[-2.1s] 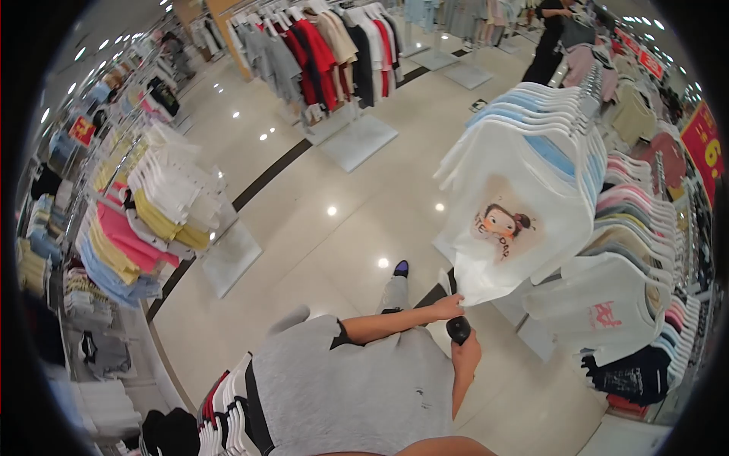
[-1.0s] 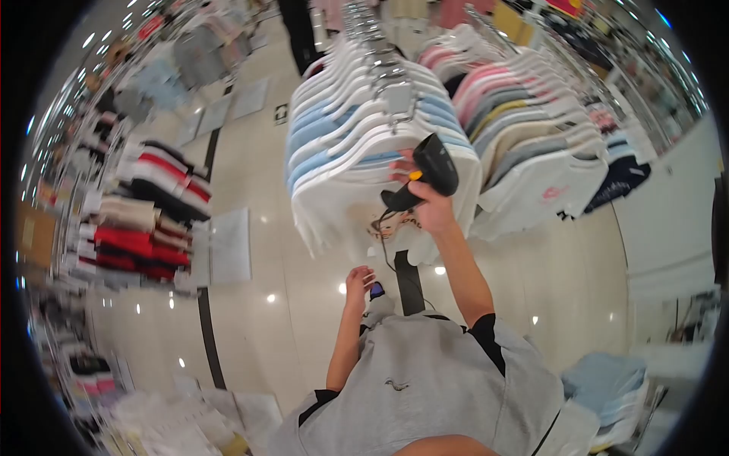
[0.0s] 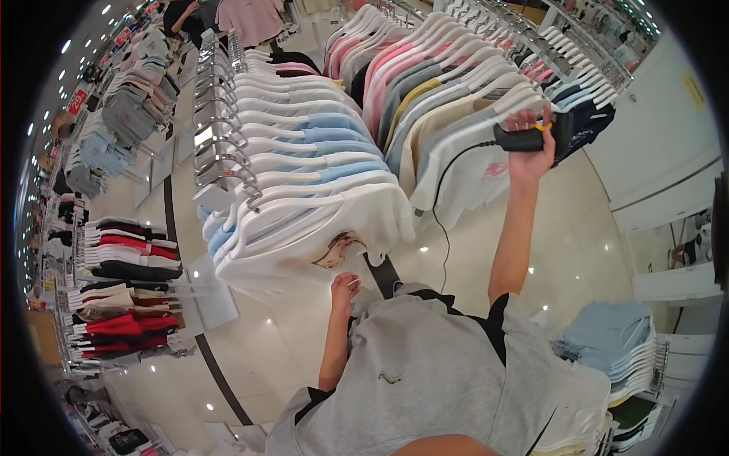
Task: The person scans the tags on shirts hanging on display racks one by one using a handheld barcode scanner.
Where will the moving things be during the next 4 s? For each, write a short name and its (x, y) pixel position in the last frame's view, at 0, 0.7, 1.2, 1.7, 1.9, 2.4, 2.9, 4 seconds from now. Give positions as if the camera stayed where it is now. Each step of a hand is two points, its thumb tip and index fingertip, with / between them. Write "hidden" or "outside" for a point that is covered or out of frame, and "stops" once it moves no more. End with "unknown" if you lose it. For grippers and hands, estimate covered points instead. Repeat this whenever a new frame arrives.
black handheld barcode scanner: (544, 137) (500, 65) (474, 149) (383, 249) (381, 254) (399, 286) (427, 254) (392, 273)
white T-shirt with pink lettering: (490, 169) (474, 124) (473, 135) stops
left hand: (349, 276)/(351, 273) (362, 264)/(364, 261) (367, 279)/(369, 276) (362, 295)/(363, 292) (362, 290)/(362, 287) (402, 282)/(394, 274) (397, 270)/(400, 270) (410, 280)/(406, 279)
right hand: (548, 132)/(547, 108) (484, 67)/(492, 58) (460, 157)/(461, 161) (392, 263)/(385, 248) (389, 266)/(383, 254) (402, 304)/(391, 279) (431, 266)/(433, 249) (502, 84)/(490, 80)

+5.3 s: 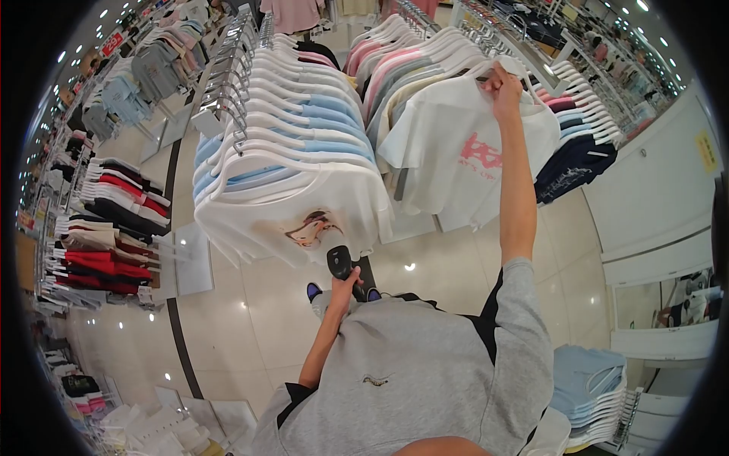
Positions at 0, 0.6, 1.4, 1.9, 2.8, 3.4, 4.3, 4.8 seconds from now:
black handheld barcode scanner: (339, 262) (335, 264) (407, 240) (352, 235) (414, 246) (392, 281) (394, 270) (394, 272)
white T-shirt with peach cartoon girl print: (300, 223) (300, 223) (300, 223) (300, 223) (321, 222) (312, 221) (321, 223) (339, 221)
left hand: (357, 269)/(355, 272) (353, 269)/(351, 273) (367, 254)/(363, 245) (357, 275)/(330, 264) (362, 252)/(370, 259) (365, 246)/(372, 252) (299, 210)/(296, 193) (277, 161)/(299, 154)
right hand: (498, 63)/(498, 79) (486, 74)/(489, 92) (394, 251)/(397, 245) (359, 262)/(346, 252) (418, 264)/(418, 251) (404, 293)/(402, 278) (402, 282)/(405, 270) (402, 286)/(404, 273)

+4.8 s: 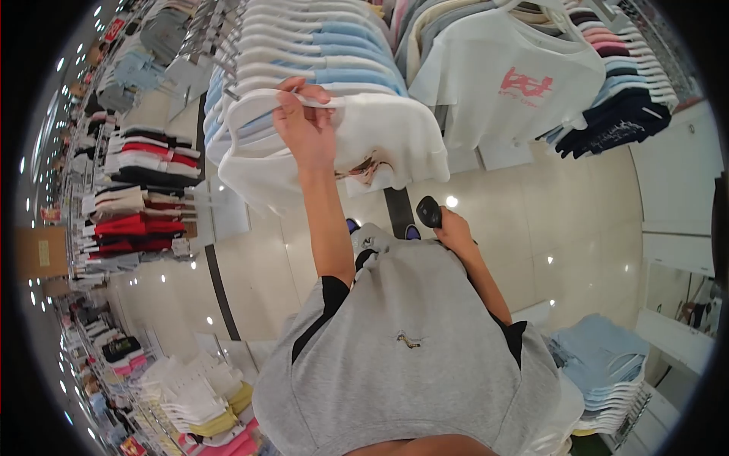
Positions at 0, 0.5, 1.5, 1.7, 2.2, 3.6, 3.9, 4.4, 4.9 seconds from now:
black handheld barcode scanner: (429, 212) (442, 217) (455, 228) (451, 227) (448, 230) (409, 168) (415, 174) (436, 172) (438, 190)
white T-shirt with peach cartoon girl print: (355, 157) (400, 150) (517, 99) (515, 98) (512, 103) (488, 107) stops
white T-shirt with dark girl print and lettering: hidden (323, 143) (323, 143) (323, 143) (323, 143) (322, 172) (317, 152) (334, 159) (326, 157)
left hand: (276, 95)/(304, 84) (518, 121)/(517, 133) (572, 38)/(577, 50) (581, 49)/(583, 56) (568, 26)/(572, 41) (366, 188)/(372, 181) (372, 194)/(381, 190) (392, 206)/(396, 207) (304, 140)/(293, 128)
right hand: (437, 228)/(440, 214) (448, 232)/(453, 221) (457, 244)/(464, 232) (454, 243)/(460, 231) (451, 245)/(457, 233) (412, 183)/(410, 157) (417, 196)/(414, 186) (432, 191)/(434, 186) (439, 207)/(442, 194)

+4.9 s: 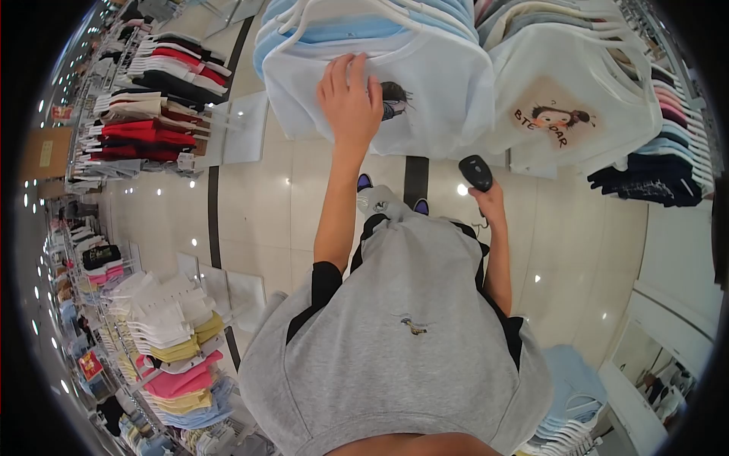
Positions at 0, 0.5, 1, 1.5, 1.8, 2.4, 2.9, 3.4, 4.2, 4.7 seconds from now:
black handheld barcode scanner: (475, 173) (462, 177) (461, 172) (453, 174) (407, 152) (412, 151) (433, 163) (420, 166) (436, 173) (437, 172)
white T-shirt with dark girl print and lettering: (390, 100) (376, 93) (394, 100) (377, 114) (378, 107) (376, 93) (385, 100) (390, 99) (363, 96) (383, 96)
left hand: (372, 75)/(364, 59) (354, 65)/(353, 72) (332, 64)/(351, 58) (287, 52)/(302, 67) (302, 64)/(324, 57) (330, 80)/(360, 91) (372, 84)/(365, 108) (375, 83)/(371, 100) (298, 51)/(289, 52) (315, 52)/(301, 53)
right hand: (471, 190)/(477, 179) (459, 193)/(465, 182) (457, 190)/(461, 180) (439, 196)/(441, 183) (402, 179)/(405, 126) (410, 180)/(401, 150) (429, 183)/(437, 146) (416, 185)/(431, 150) (433, 189)/(444, 162) (434, 190)/(445, 162)

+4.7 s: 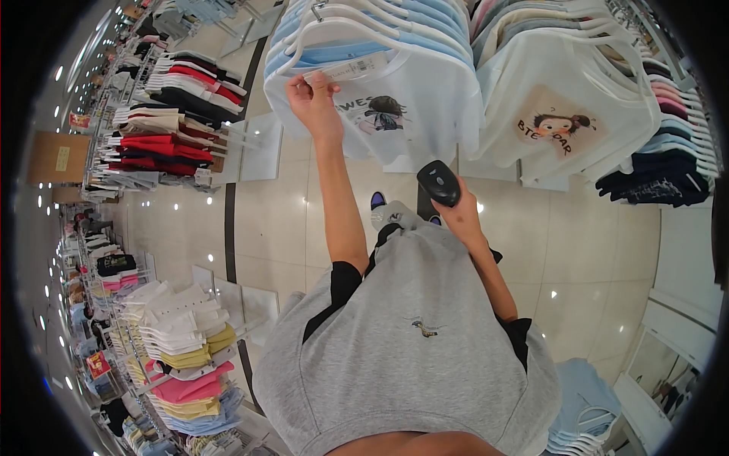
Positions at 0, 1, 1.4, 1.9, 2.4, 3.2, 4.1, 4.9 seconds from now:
black handheld barcode scanner: (439, 184) (440, 186) (460, 202) (492, 209) (469, 209) (462, 191) (420, 184) (393, 184)
white T-shirt with dark girl print and lettering: (382, 112) (385, 105) (470, 134) (587, 135) (579, 123) (568, 120) stops
light blue printed T-shirt: hidden hidden (371, 95) (371, 95) (371, 95) (371, 95) (372, 107) (343, 127)
left hand: (318, 73)/(305, 74) (317, 26)/(342, 12) (593, 116)/(592, 119) (631, 57)/(636, 64) (614, 52)/(622, 60) (391, 74)/(376, 63) (352, 79)/(346, 90) (299, 73)/(318, 78)
right hand: (436, 201)/(446, 173) (438, 201)/(448, 174) (455, 213)/(469, 187) (481, 220)/(501, 205) (459, 220)/(476, 200) (457, 204)/(465, 189) (415, 202)/(421, 186) (382, 198)/(393, 180)

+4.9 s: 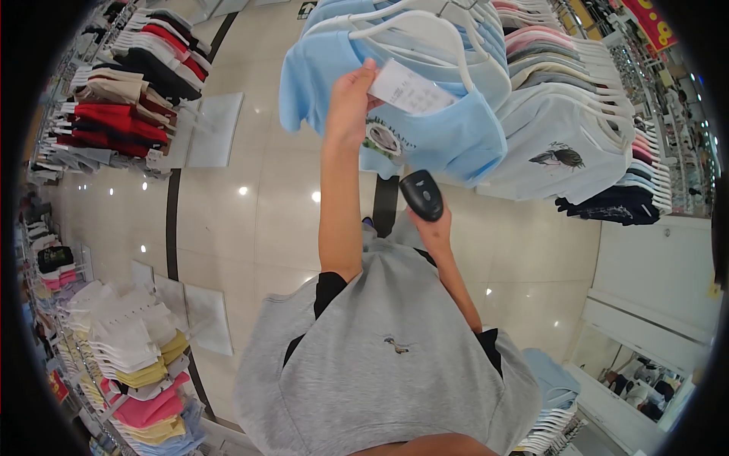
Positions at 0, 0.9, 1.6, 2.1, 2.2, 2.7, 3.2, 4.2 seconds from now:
black handheld barcode scanner: (421, 195) (412, 192) (429, 155) (438, 196) (441, 198) (426, 203) (423, 202) (419, 204)
light blue printed T-shirt: (390, 131) (406, 116) (402, 112) (406, 111) (410, 117) (372, 110) (380, 113) (424, 111)
left hand: (370, 61)/(387, 73) (363, 99)/(417, 103) (396, 109)/(431, 101) (375, 80)/(399, 69) (349, 58)/(370, 58) (377, 59)/(369, 65) (395, 70)/(379, 66) (479, 42)/(491, 34)
right hand: (409, 209)/(420, 192) (402, 208)/(423, 173) (418, 172)/(438, 140) (427, 203)/(444, 183) (430, 206)/(448, 187) (418, 214)/(434, 191) (414, 214)/(431, 191) (411, 219)/(430, 195)

